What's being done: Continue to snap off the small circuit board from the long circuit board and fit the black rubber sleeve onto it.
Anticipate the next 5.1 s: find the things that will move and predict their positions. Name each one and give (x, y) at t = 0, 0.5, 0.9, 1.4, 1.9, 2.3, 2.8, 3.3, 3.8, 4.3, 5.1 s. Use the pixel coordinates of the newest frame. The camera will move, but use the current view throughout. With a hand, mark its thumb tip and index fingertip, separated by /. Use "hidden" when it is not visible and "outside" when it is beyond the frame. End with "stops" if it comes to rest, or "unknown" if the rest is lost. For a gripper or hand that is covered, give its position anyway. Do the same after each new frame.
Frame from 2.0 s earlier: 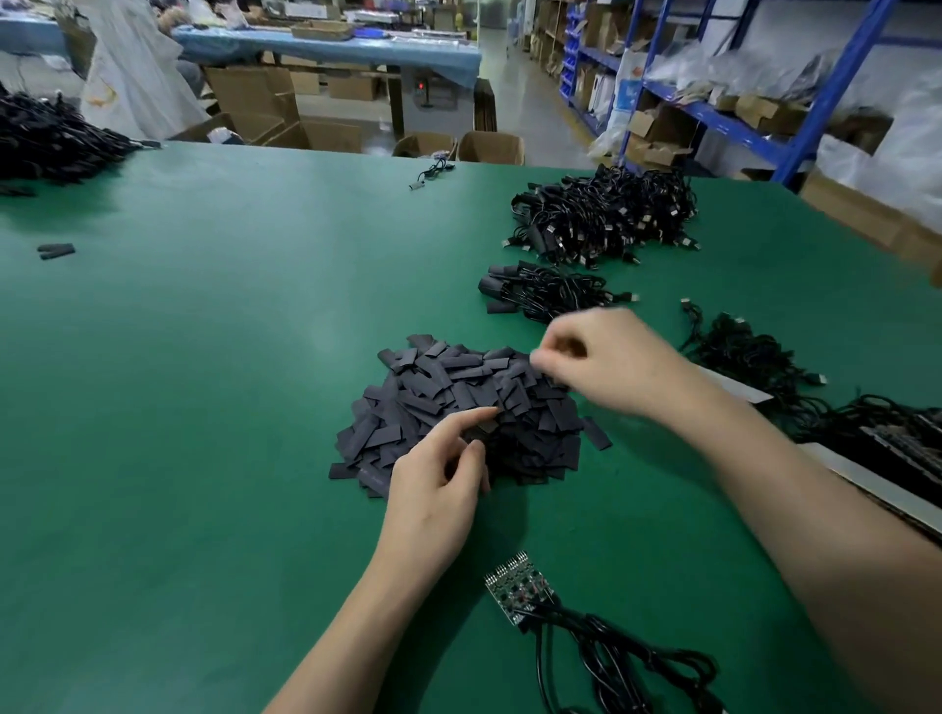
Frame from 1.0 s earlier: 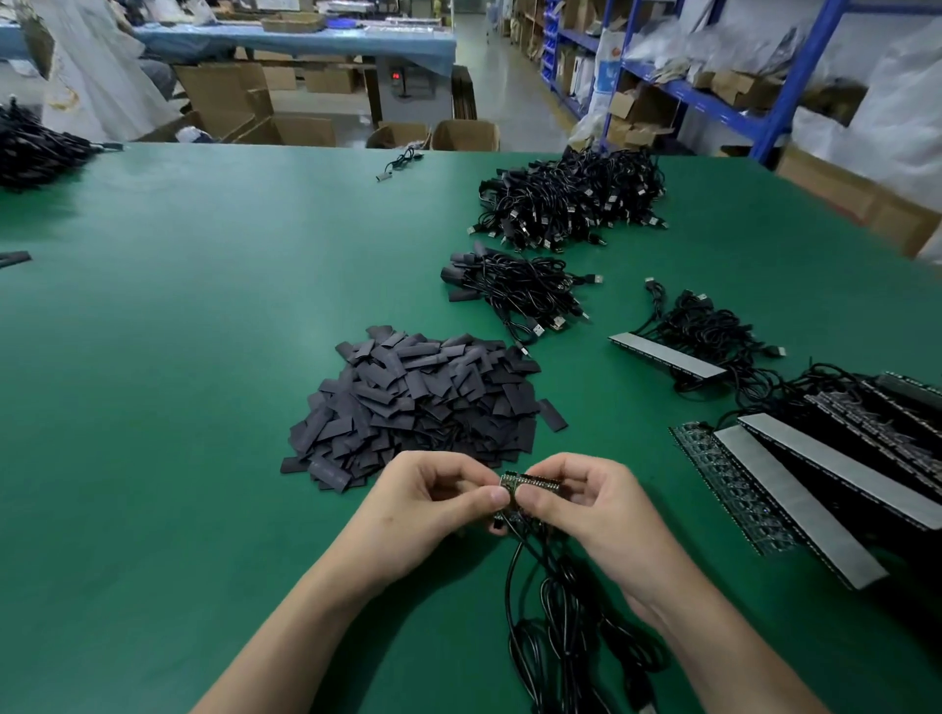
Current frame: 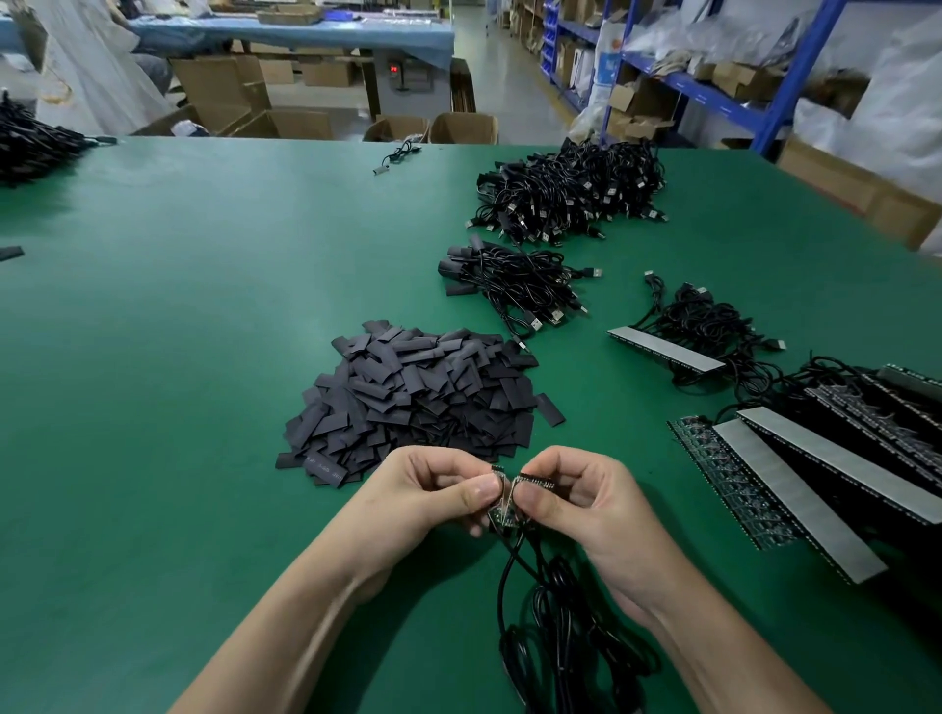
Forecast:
small circuit board with USB cable: hidden (507, 461) (600, 399) (574, 419) (566, 436) (533, 457) (565, 423) (533, 454) (529, 471) stops
black rubber sleeve: hidden hidden hidden hidden (485, 432) (487, 452) (481, 455) (481, 455) (494, 468) (495, 482) (501, 479)
left hand: (501, 489)/(508, 496) (510, 468)/(508, 467) (514, 389)/(521, 365) (527, 389)/(518, 379) (483, 409)/(475, 426) (479, 450)/(508, 443) (487, 463)/(489, 456) (481, 469)/(495, 441) (492, 476)/(500, 449) (497, 486)/(505, 458) (500, 490)/(505, 461)
right hand: (507, 492)/(513, 485) (503, 485)/(490, 495) (607, 419)/(598, 442) (573, 432)/(571, 455) (580, 441)/(571, 479) (544, 458)/(533, 488) (564, 434)/(550, 450) (550, 452)/(534, 475) (542, 461)/(537, 504) (538, 470)/(544, 508) (528, 481)/(518, 445)

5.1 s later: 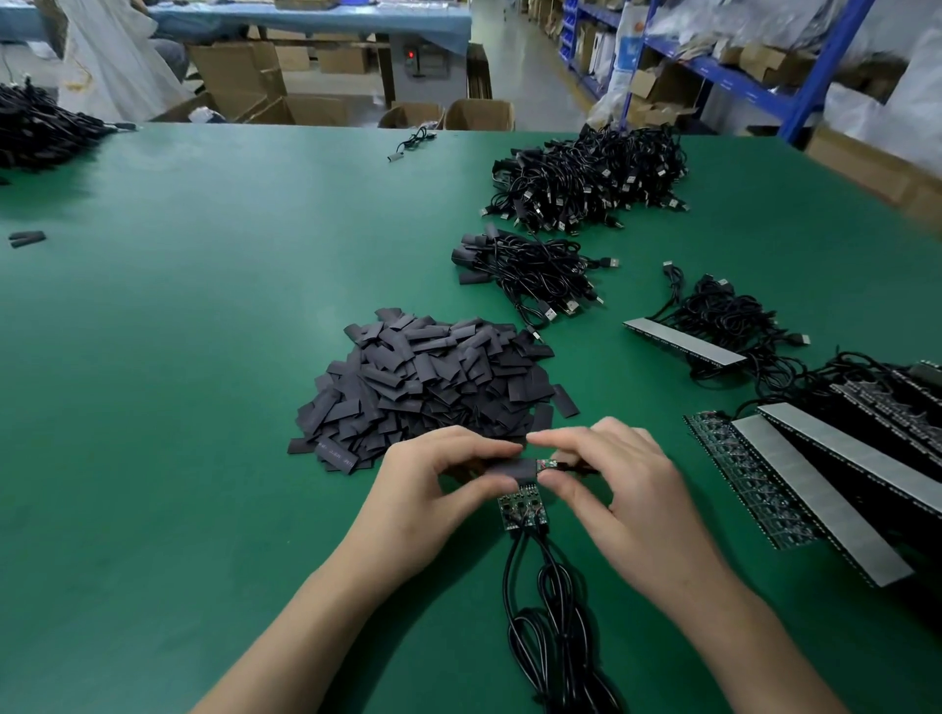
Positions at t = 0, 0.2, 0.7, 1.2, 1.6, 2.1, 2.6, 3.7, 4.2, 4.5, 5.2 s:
circuit board strip with black cables: (523, 508) (523, 508) (523, 508) (523, 508) (523, 508) (523, 508) (523, 508) (523, 511) (525, 505) (520, 459) (543, 448)
small circuit board with USB cable: (536, 468) (536, 470) (532, 473) (533, 476) (531, 472) (527, 439) (527, 435) (525, 393) (517, 199) hidden hidden
black rubber sleeve: (512, 471) (513, 473) (519, 473) (526, 476) (523, 472) (520, 435) (522, 434) (524, 393) (514, 199) hidden hidden
left hand: (511, 482)/(516, 452) (513, 482)/(512, 453) (517, 478)/(519, 451) (517, 475)/(522, 451) (520, 474)/(523, 443) (489, 447)/(492, 427) (498, 441)/(499, 416) (532, 492)/(507, 441) (536, 517)/(511, 484) (510, 466)/(498, 440) (530, 462)/(524, 478)
right hand: (540, 473)/(531, 437) (540, 479)/(540, 444) (542, 481)/(542, 501) (546, 480)/(544, 509) (548, 476)/(550, 509) (553, 457)/(543, 487) (551, 455)/(540, 486) (603, 433)/(602, 433) (578, 220)/(580, 211) (533, 348)/(515, 364) (536, 469)/(557, 485)

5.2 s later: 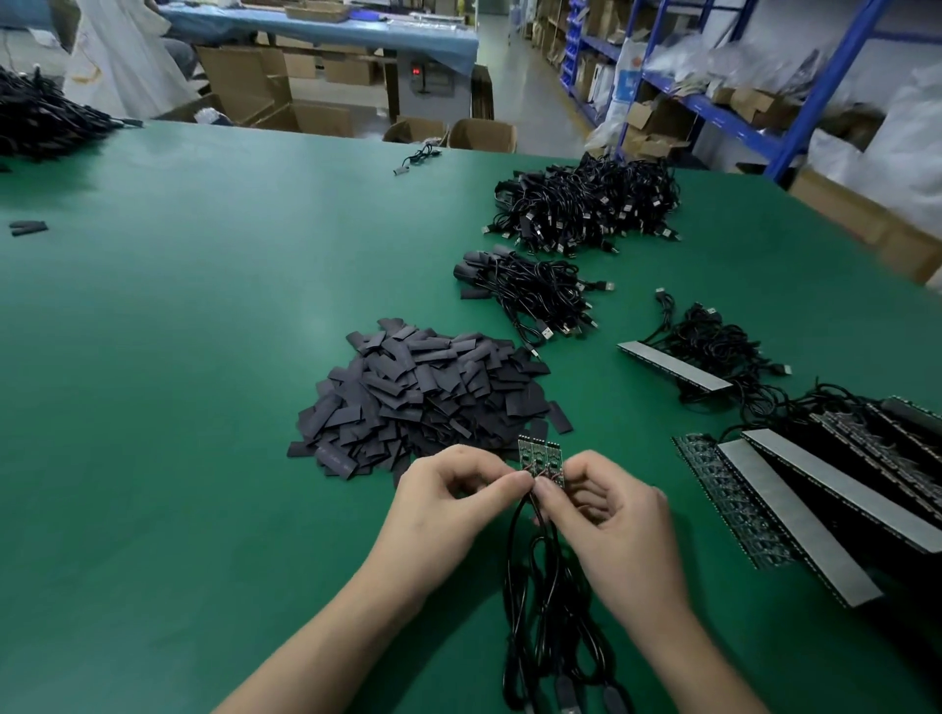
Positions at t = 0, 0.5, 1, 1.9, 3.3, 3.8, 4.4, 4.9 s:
circuit board strip with black cables: (540, 461) (558, 456) (580, 453) (532, 493) (541, 499) stops
small circuit board with USB cable: hidden hidden hidden (512, 493) (594, 439) (572, 446) (562, 449) (581, 440)
left hand: (528, 474)/(522, 490) (530, 464)/(531, 511) (515, 473)/(520, 504) (522, 485)/(526, 503) (529, 403)/(527, 371) (495, 386)/(495, 390) (522, 385)/(510, 386) (520, 483)/(518, 481)
right hand: (535, 481)/(553, 497) (556, 471)/(563, 477) (572, 474)/(582, 465) (527, 485)/(511, 507) (600, 455)/(591, 487) (567, 460)/(566, 492) (559, 466)/(558, 494) (573, 462)/(566, 478)

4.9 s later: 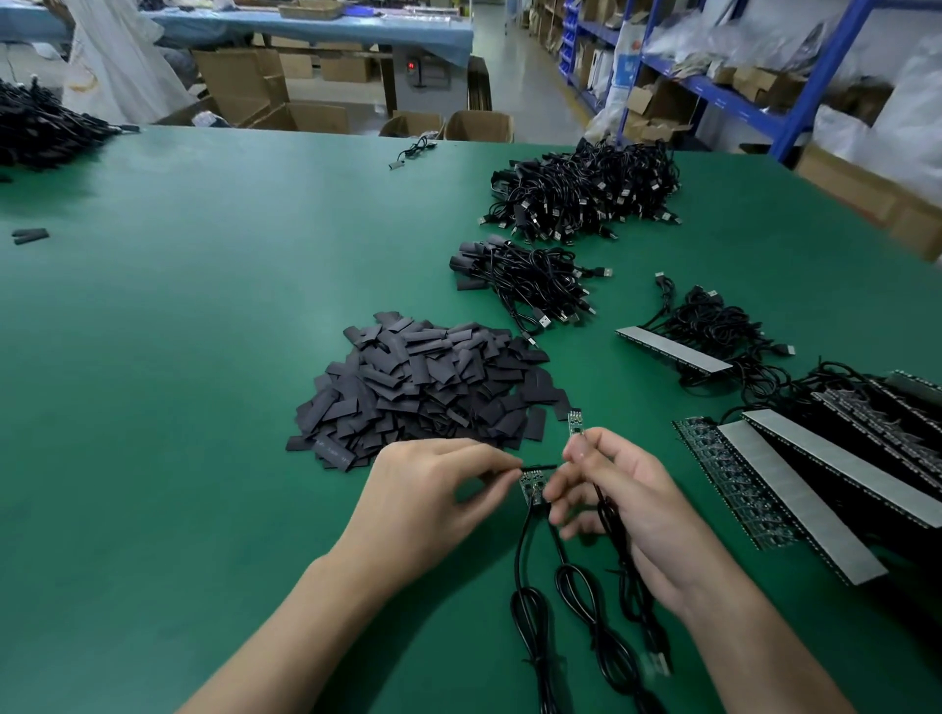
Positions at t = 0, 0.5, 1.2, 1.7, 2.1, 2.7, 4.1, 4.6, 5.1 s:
small circuit board with USB cable: (575, 424) (559, 439) (541, 475) (539, 483) (535, 495) (538, 498) (531, 477) (535, 479) (523, 477)
black rubber sleeve: (536, 468) (525, 480) (503, 461) (508, 469) (508, 481) (510, 490) (522, 477) (529, 479) (512, 475)
left hand: (515, 469)/(513, 467) (525, 490)/(522, 462) (496, 466)/(500, 449) (497, 472)/(505, 452) (501, 481)/(511, 461) (506, 491)/(515, 471) (515, 476)/(520, 455) (523, 475)/(524, 461) (521, 476)/(524, 463)
right hand: (567, 446)/(562, 463) (537, 475)/(547, 479) (549, 468)/(557, 504) (543, 481)/(558, 518) (543, 492)/(559, 528) (545, 490)/(555, 524) (550, 476)/(547, 510) (553, 477)/(553, 518) (547, 473)/(545, 509)

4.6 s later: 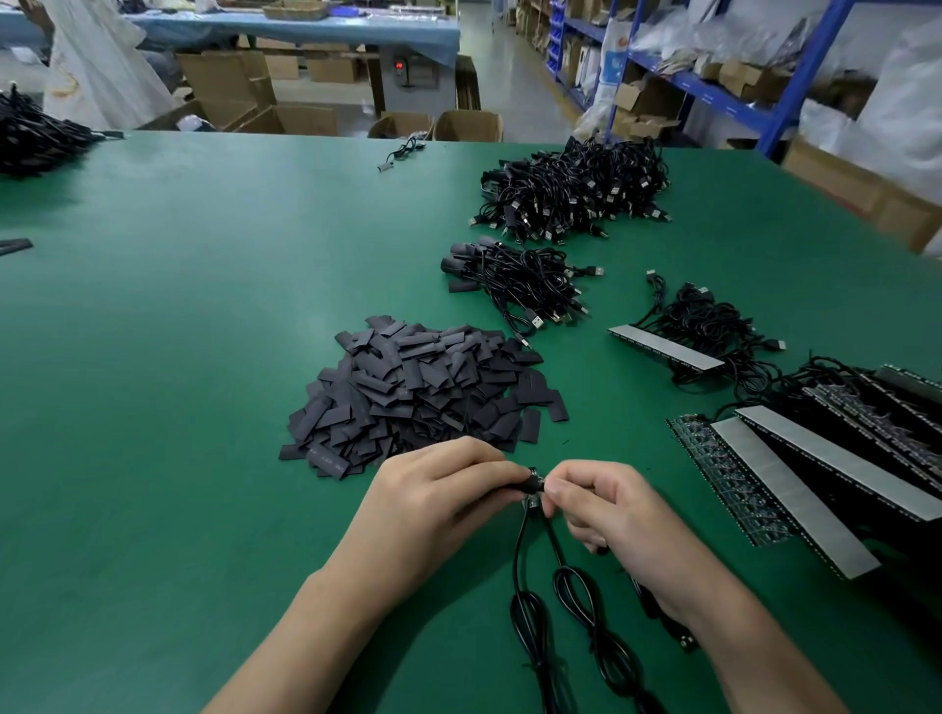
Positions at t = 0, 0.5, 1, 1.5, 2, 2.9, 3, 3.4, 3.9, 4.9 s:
circuit board strip with black cables: (531, 498) (531, 498) (531, 498) (531, 498) (531, 498) (531, 498) (531, 498) (531, 498) (531, 498) (523, 474)
small circuit board with USB cable: (530, 483) (518, 481) (520, 481) (518, 483) (523, 458) (516, 467) (516, 464) (491, 434) (498, 264) hidden
black rubber sleeve: (524, 483) (508, 479) (509, 479) (510, 481) (520, 456) (516, 467) (515, 462) (489, 434) (497, 264) hidden
left hand: (518, 479)/(519, 464) (516, 480)/(519, 466) (520, 484)/(517, 468) (524, 479)/(518, 460) (507, 461)/(498, 421) (502, 456)/(499, 452) (495, 451)/(493, 448) (460, 424)/(464, 412) (507, 469)/(513, 450) (522, 492)/(511, 461)
right hand: (548, 480)/(550, 521) (542, 476)/(541, 512) (537, 478)/(532, 502) (535, 480)/(527, 497) (553, 462)/(533, 480) (526, 481)/(519, 495) (531, 497)/(517, 480) (551, 479)/(531, 475) (546, 254)/(546, 277) (530, 469)/(532, 484)

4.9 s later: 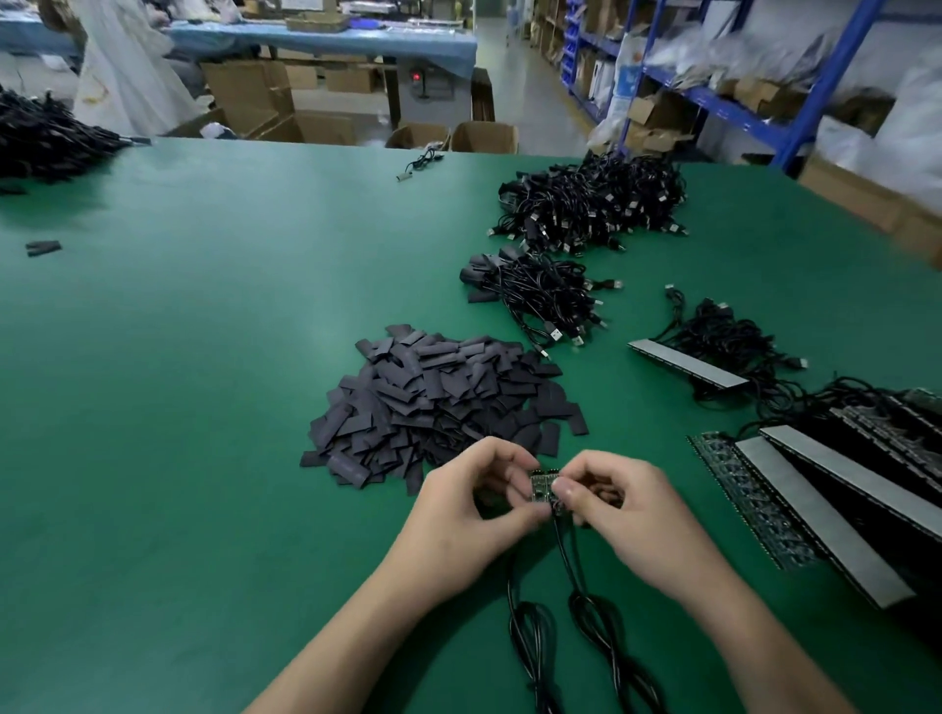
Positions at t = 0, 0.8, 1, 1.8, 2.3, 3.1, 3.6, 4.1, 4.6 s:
circuit board strip with black cables: (546, 489) (532, 497) (527, 498) (521, 503) (527, 512) stops
small circuit board with USB cable: hidden hidden hidden (517, 467) (609, 408) (565, 450) (538, 477) (542, 476) (539, 489)
black rubber sleeve: hidden hidden hidden hidden hidden (501, 427) (496, 483) (498, 475) (502, 481)
left hand: (545, 507)/(534, 475) (532, 497)/(530, 491) (529, 495)/(531, 491) (525, 472)/(519, 461) (444, 386)/(466, 366) (501, 434)/(495, 418) (510, 487)/(503, 471) stops
right hand: (552, 484)/(554, 499) (536, 492)/(534, 493) (529, 492)/(529, 496) (512, 507)/(520, 512) (628, 426)/(625, 457) (582, 455)/(583, 486) (554, 475)/(568, 514) (557, 475)/(571, 513) (552, 487)/(569, 524)

